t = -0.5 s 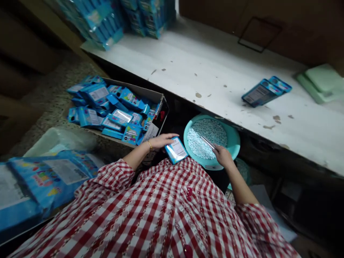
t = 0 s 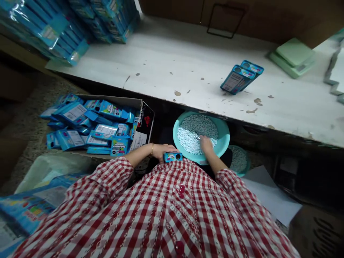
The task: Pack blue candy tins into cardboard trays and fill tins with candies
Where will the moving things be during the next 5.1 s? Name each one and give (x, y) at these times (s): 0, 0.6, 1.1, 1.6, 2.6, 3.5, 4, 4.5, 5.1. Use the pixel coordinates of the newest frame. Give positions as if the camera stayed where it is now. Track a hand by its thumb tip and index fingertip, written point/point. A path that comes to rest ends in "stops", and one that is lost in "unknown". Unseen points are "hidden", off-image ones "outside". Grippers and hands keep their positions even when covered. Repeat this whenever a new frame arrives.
metal scoop: (199, 138) (199, 129) (204, 135) (204, 127) (195, 136) (204, 135) (209, 133) (196, 143) (200, 137)
blue candy tin: (173, 156) (179, 133) (190, 137) (196, 136) (182, 130) (188, 131) (187, 130) (181, 124) (187, 132)
left hand: (163, 167)/(179, 153) (180, 143)/(182, 128) (186, 143)/(194, 130) (193, 144)/(196, 130) (184, 136)/(179, 130) (190, 135)/(190, 129) (185, 133)/(183, 127) (182, 129)/(178, 124) (188, 136)/(189, 130)
right hand: (201, 140)/(199, 137) (204, 138)/(201, 132) (210, 139)/(208, 139) (198, 135)/(201, 133) (197, 139)/(193, 136) (216, 138)/(209, 139) (218, 139)/(214, 137) (199, 145)/(196, 143) (209, 140)/(204, 136)

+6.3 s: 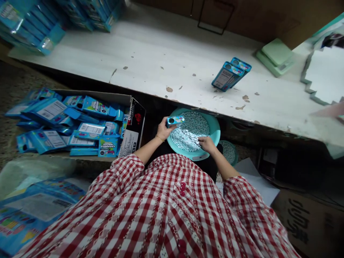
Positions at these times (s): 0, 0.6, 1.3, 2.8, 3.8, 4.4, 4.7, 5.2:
metal scoop: (191, 138) (193, 132) (194, 120) (202, 123) (192, 136) (186, 134) (199, 132) (192, 131)
blue candy tin: (175, 121) (182, 129) (184, 129) (224, 83) stops
blue candy tin: (108, 147) (108, 147) (108, 147) hidden (162, 151) (167, 134) (179, 129) (184, 132)
left hand: (177, 126)/(172, 120) (182, 133)/(183, 127) (177, 131)/(181, 125) unknown
right hand: (199, 143)/(194, 143) (201, 135)/(198, 137) (196, 129)/(200, 126) (202, 130)/(204, 125) (196, 140)/(192, 137) (193, 141)/(189, 139) (206, 137)/(201, 135) (204, 132)/(201, 132)

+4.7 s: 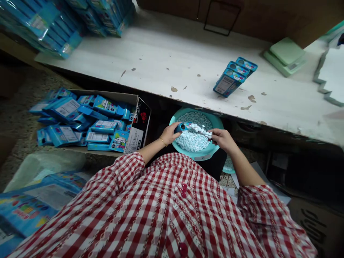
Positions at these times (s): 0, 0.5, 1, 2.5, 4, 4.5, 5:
metal scoop: (202, 131) (195, 130) (190, 138) (192, 136) (195, 134) (194, 137) (193, 130)
blue candy tin: (181, 128) (186, 131) (179, 120) (182, 122) (183, 127) (180, 122) (186, 128)
left hand: (180, 133)/(182, 124) (184, 135)/(188, 127) (179, 126)/(176, 120) (180, 129)/(178, 121) (179, 131)/(179, 124) (178, 127)/(176, 119) (181, 133)/(185, 125)
right hand: (209, 136)/(204, 134) (206, 131)/(204, 132) (193, 142)/(188, 139) (195, 140)/(192, 139) (202, 139)/(198, 136) (201, 142)/(197, 139) (203, 133)/(201, 134)

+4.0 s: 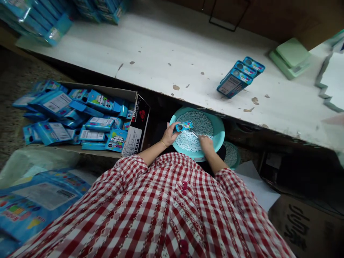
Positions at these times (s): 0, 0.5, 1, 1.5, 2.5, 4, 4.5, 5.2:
metal scoop: (195, 134) (195, 138) (195, 132) (203, 126) hidden (195, 135) (200, 132) (193, 136)
blue candy tin: (184, 127) (180, 122) (187, 128) (186, 127) (227, 88) stops
blue candy tin: hidden hidden hidden hidden (121, 138) (174, 129) (189, 130) (182, 123)
left hand: (180, 132)/(180, 124) (179, 127)/(177, 119) (182, 133)/(186, 125) (181, 132)/(183, 122) (128, 137)/(122, 132) (173, 135)/(172, 126) (186, 135)/(190, 126) (182, 130)/(180, 122)
right hand: (202, 139)/(198, 136) (202, 143)/(197, 139) (206, 136)/(203, 136) (205, 134)/(206, 127) unknown

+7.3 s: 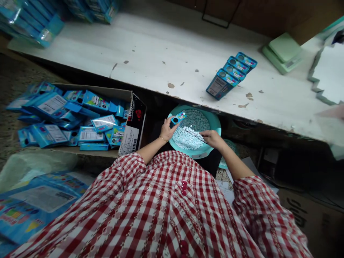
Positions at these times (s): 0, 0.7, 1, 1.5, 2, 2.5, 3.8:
metal scoop: (194, 133) (201, 126) (190, 134) (191, 136) (191, 129) (199, 131) (192, 135)
blue candy tin: (177, 119) (183, 123) (180, 123) (178, 120) (184, 126) (182, 125) (195, 118)
left hand: (178, 125)/(175, 117) (181, 129)/(180, 120) (179, 129)/(177, 121) (178, 126)/(176, 118) (180, 131)/(182, 122) (180, 130)/(181, 122) (191, 125)/(193, 115)
right hand: (203, 138)/(195, 134) (209, 129)/(206, 128) (194, 136)/(190, 135) (199, 140)/(194, 138) (202, 131)/(199, 133) (207, 134)/(203, 133) (198, 139)/(194, 138)

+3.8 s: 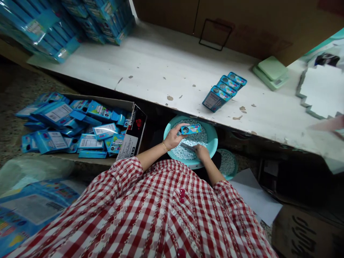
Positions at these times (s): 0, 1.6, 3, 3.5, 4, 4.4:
metal scoop: (189, 145) (197, 139) (184, 149) (186, 148) (193, 133) (184, 142)
blue candy tin: (226, 90) (241, 69) (243, 72) stops
blue candy tin: (216, 99) (237, 77) (241, 78) stops
blue candy tin: (191, 130) (232, 86) (233, 90) stops
blue candy tin: hidden hidden (162, 144) (169, 154) (167, 137) (166, 135)
blue candy tin: (230, 84) (245, 62) (243, 67) stops
blue candy tin: (237, 79) (249, 55) (247, 61) stops
right hand: (195, 150)/(192, 148) (236, 89)/(238, 69) (192, 153)/(191, 152) (189, 148)/(188, 149) (195, 142)/(194, 142) (191, 149)/(187, 147)

